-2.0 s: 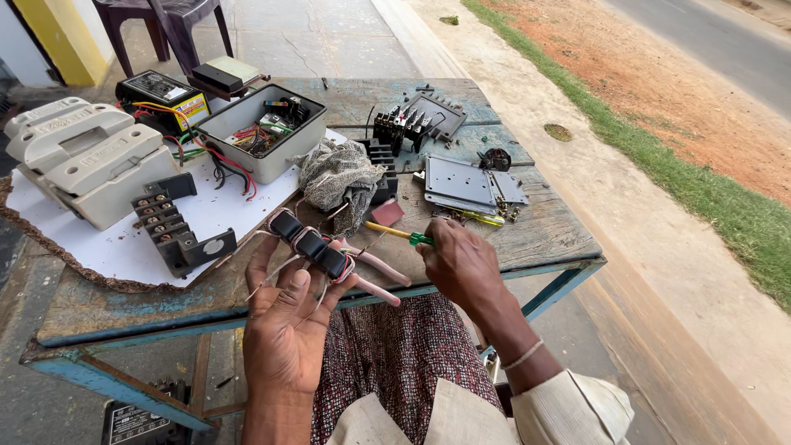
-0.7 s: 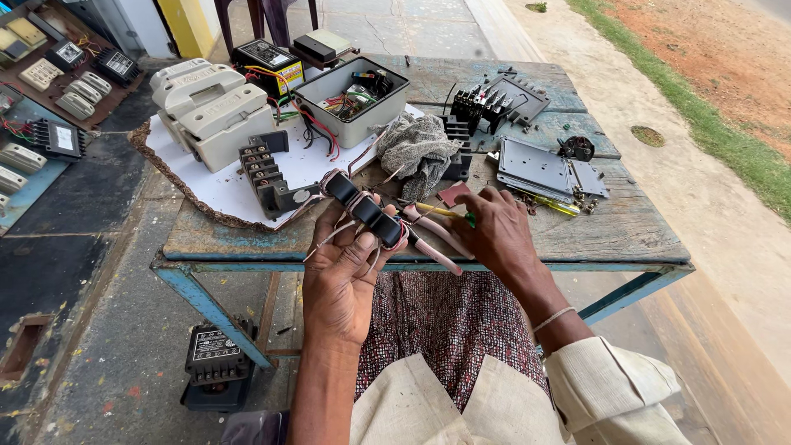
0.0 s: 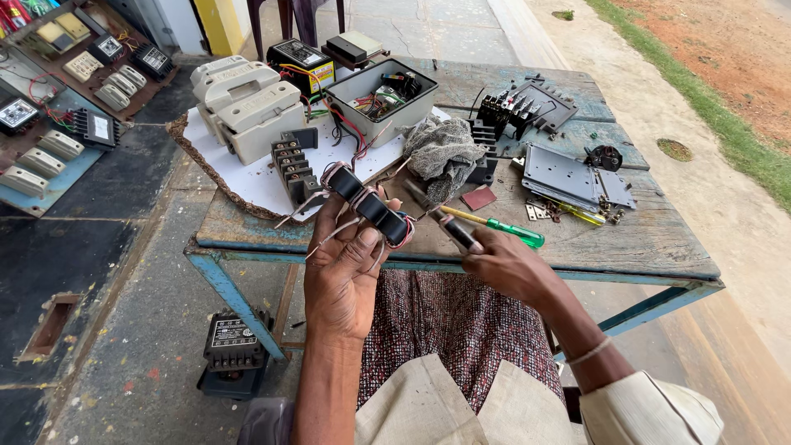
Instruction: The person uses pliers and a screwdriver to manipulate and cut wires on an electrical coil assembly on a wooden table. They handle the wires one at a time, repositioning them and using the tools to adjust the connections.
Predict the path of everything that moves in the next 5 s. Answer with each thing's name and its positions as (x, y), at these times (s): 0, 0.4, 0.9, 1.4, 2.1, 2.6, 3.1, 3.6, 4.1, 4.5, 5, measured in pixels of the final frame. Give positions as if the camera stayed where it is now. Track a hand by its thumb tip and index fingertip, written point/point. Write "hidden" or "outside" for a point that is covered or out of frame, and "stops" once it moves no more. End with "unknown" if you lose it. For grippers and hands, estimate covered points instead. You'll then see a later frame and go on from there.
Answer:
black coil assembly with wires: (370, 205) (356, 202) (352, 200) (356, 208) (363, 212) (367, 212) (374, 211) (349, 217) (353, 221) (351, 223) (355, 218)
pliers with pink handles: (452, 227) (478, 236) (473, 246) (478, 252) (474, 257) (472, 261) (473, 263) (475, 274) (466, 291) (470, 290) (465, 286)
left hand: (373, 235)/(349, 186) (354, 231)/(328, 182) (346, 233)/(315, 178) (349, 248)/(332, 180) (358, 239)/(341, 184) (360, 241)/(341, 183) (372, 242)/(352, 181) (334, 243)/(331, 187) (333, 251)/(336, 189) (331, 251)/(340, 194) (338, 248)/(339, 188)
right hand: (464, 260)/(469, 260) (481, 287)/(468, 265) (481, 288)/(488, 241) (488, 298)/(495, 291) (475, 288)/(485, 279) (468, 294)/(478, 268) (477, 292)/(481, 277) (483, 317)/(463, 286) (488, 338)/(437, 320) (501, 339)/(452, 329) (492, 319)/(459, 328)

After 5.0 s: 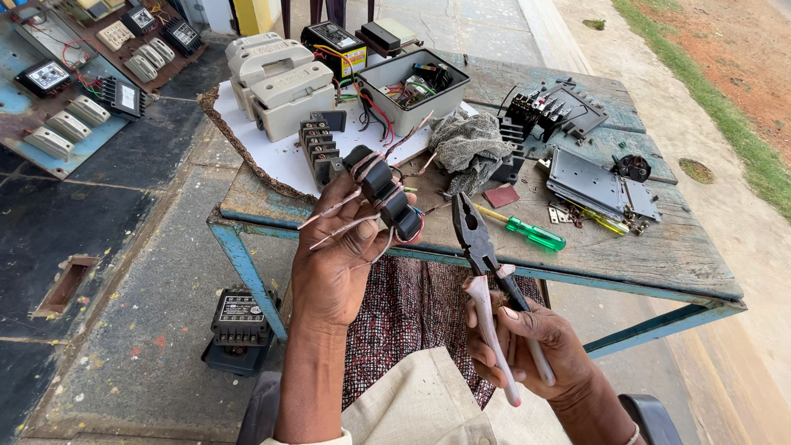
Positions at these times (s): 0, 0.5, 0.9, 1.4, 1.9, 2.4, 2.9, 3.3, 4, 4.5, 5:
left hand: (371, 223)/(373, 164) (361, 221)/(368, 164) (357, 222)/(370, 165) (365, 225)/(364, 164) (358, 232)/(356, 159) (368, 234)/(362, 165) (374, 235)/(359, 164) (372, 235)/(359, 166) (381, 237)/(363, 165) stops
right hand: (514, 310)/(478, 317) (515, 329)/(450, 310) (530, 330)/(471, 317) (508, 322)/(465, 317) (527, 340)/(462, 314) (522, 338)/(466, 313) (528, 334)/(472, 314) (520, 344)/(465, 319) (519, 326)/(475, 317) (513, 336)/(459, 310) (522, 339)/(471, 313)

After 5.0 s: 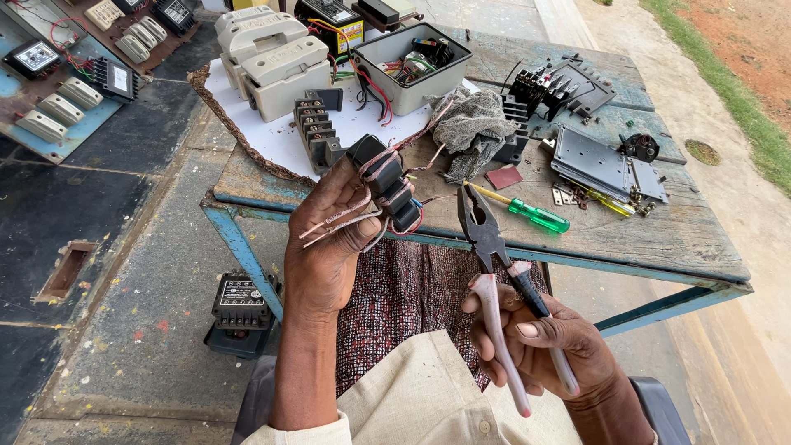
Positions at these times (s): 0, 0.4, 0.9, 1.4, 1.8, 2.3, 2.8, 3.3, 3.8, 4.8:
black coil assembly with wires: (388, 184) (389, 183) (393, 183) (401, 186) (396, 185) (394, 185) (402, 184) (400, 184) (398, 185) (414, 191)
left hand: (378, 225)/(362, 149) (375, 223)/(362, 149) (380, 225)/(366, 150) (399, 224)/(375, 154) (389, 224)/(374, 149) (383, 227)/(373, 151) (397, 226)/(374, 153) (389, 226)/(374, 149) (380, 226)/(371, 147) (408, 232)/(388, 162)
right hand: (525, 326)/(472, 300) (521, 330)/(468, 298) (519, 323)/(473, 303) (487, 315)/(462, 300) (515, 330)/(459, 296) (519, 328)/(468, 293) (499, 324)/(462, 301) (514, 332)/(451, 295) (527, 336)/(468, 313) (509, 313)/(466, 290)

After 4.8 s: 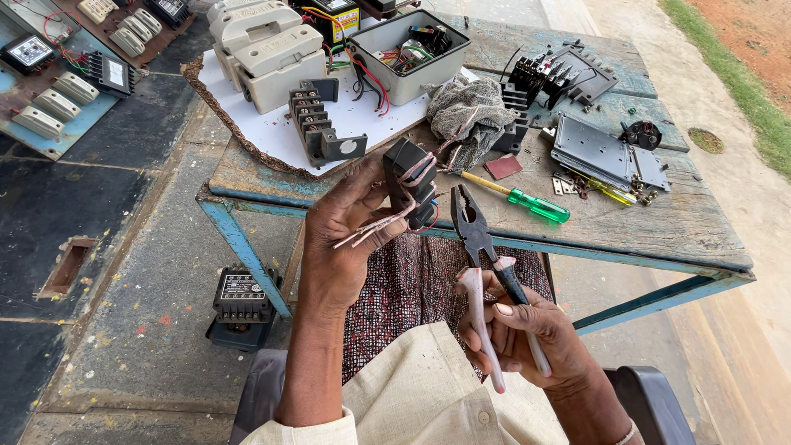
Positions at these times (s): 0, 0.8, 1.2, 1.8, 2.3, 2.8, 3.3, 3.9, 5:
black coil assembly with wires: (412, 183) (411, 179) (430, 181) (416, 169) (362, 142) (359, 139) (361, 140) (385, 143) (403, 142)
pliers with pink handles: (486, 266) (528, 215) (522, 175) (483, 183) (468, 254) (460, 255) (458, 261) (460, 271) (469, 271)
left hand: (406, 224)/(384, 153) (381, 180)/(409, 156) (394, 172)/(430, 170) (417, 174)/(408, 147) (373, 153)/(354, 120) (373, 153)/(353, 115) (376, 156)/(358, 119) (397, 160)/(385, 119) (415, 159)/(407, 116)
right hand: (509, 306)/(465, 283) (496, 264)/(493, 239) (484, 218)/(494, 193) (451, 222)/(450, 201) (462, 290)/(467, 248) (461, 286)/(464, 249) (461, 294)/(469, 276) (464, 305)/(464, 288) (465, 304)/(472, 260)

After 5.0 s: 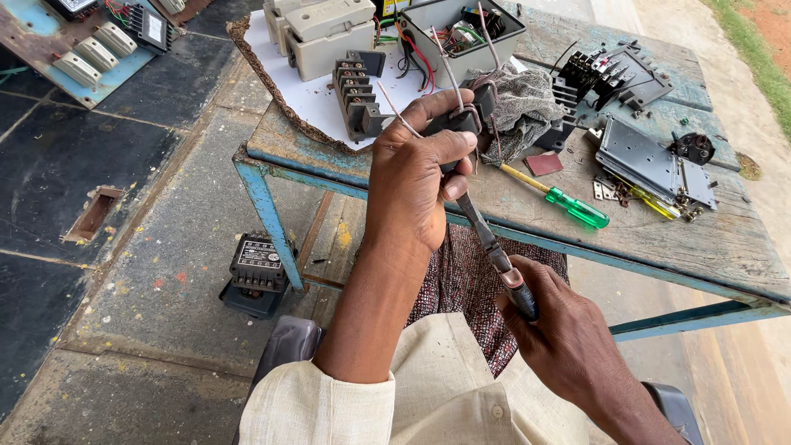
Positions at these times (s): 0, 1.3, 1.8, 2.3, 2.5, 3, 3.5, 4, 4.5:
black coil assembly with wires: (461, 124) (501, 146) (508, 147) (506, 155) (511, 146) (504, 144) (533, 160) (544, 175) (531, 158)
pliers with pink handles: (504, 267) (511, 282) (515, 280) (511, 279) (521, 274) (514, 273) (531, 283) (529, 283) (543, 274)
left hand: (471, 143)/(468, 96) (496, 166)/(510, 125) (498, 162)/(512, 126) (501, 168)/(515, 133) (500, 161)/(515, 127) (497, 161)/(511, 126) (526, 172)/(543, 136) (536, 184)/(556, 152) (526, 164)/(543, 135)
right hand: (496, 300)/(508, 257) (511, 318)/(516, 302) (513, 322)/(519, 301) (506, 313)/(515, 287) (509, 309)/(521, 272) (504, 315)/(515, 295) (528, 329)/(531, 299) (532, 329)/(531, 293) (533, 309)/(540, 254)

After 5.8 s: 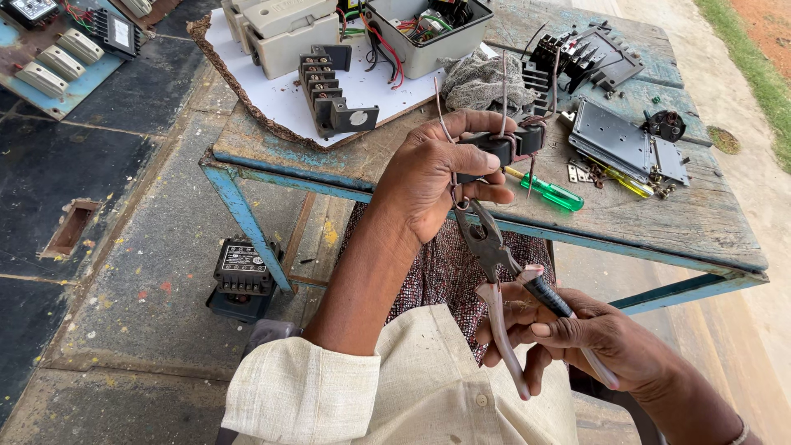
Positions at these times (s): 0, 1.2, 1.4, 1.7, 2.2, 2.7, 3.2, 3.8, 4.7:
black coil assembly with wires: (498, 148) (577, 165) (595, 170) (620, 177) (632, 178) (620, 185) (608, 184) (600, 181) (587, 186)
pliers with pink handles: (508, 281) (561, 292) (571, 296) (590, 301) (589, 302) (590, 305) (582, 296) (580, 294) (570, 294)
left hand: (490, 161)/(507, 128) (559, 175)/(587, 144) (578, 179)/(604, 150) (601, 181)/(626, 155) (613, 183)/(639, 158) (610, 193)/(634, 167) (602, 190)/(622, 167) (593, 187)/(614, 161) (584, 188)/(603, 168)
right hand: (538, 323)/(488, 304) (599, 338)/(533, 309) (612, 341)/(546, 309) (632, 348)/(562, 317) (625, 355)/(568, 320) (620, 350)/(561, 321) (614, 339)/(553, 317) (620, 342)/(556, 313) (606, 336)/(542, 313)

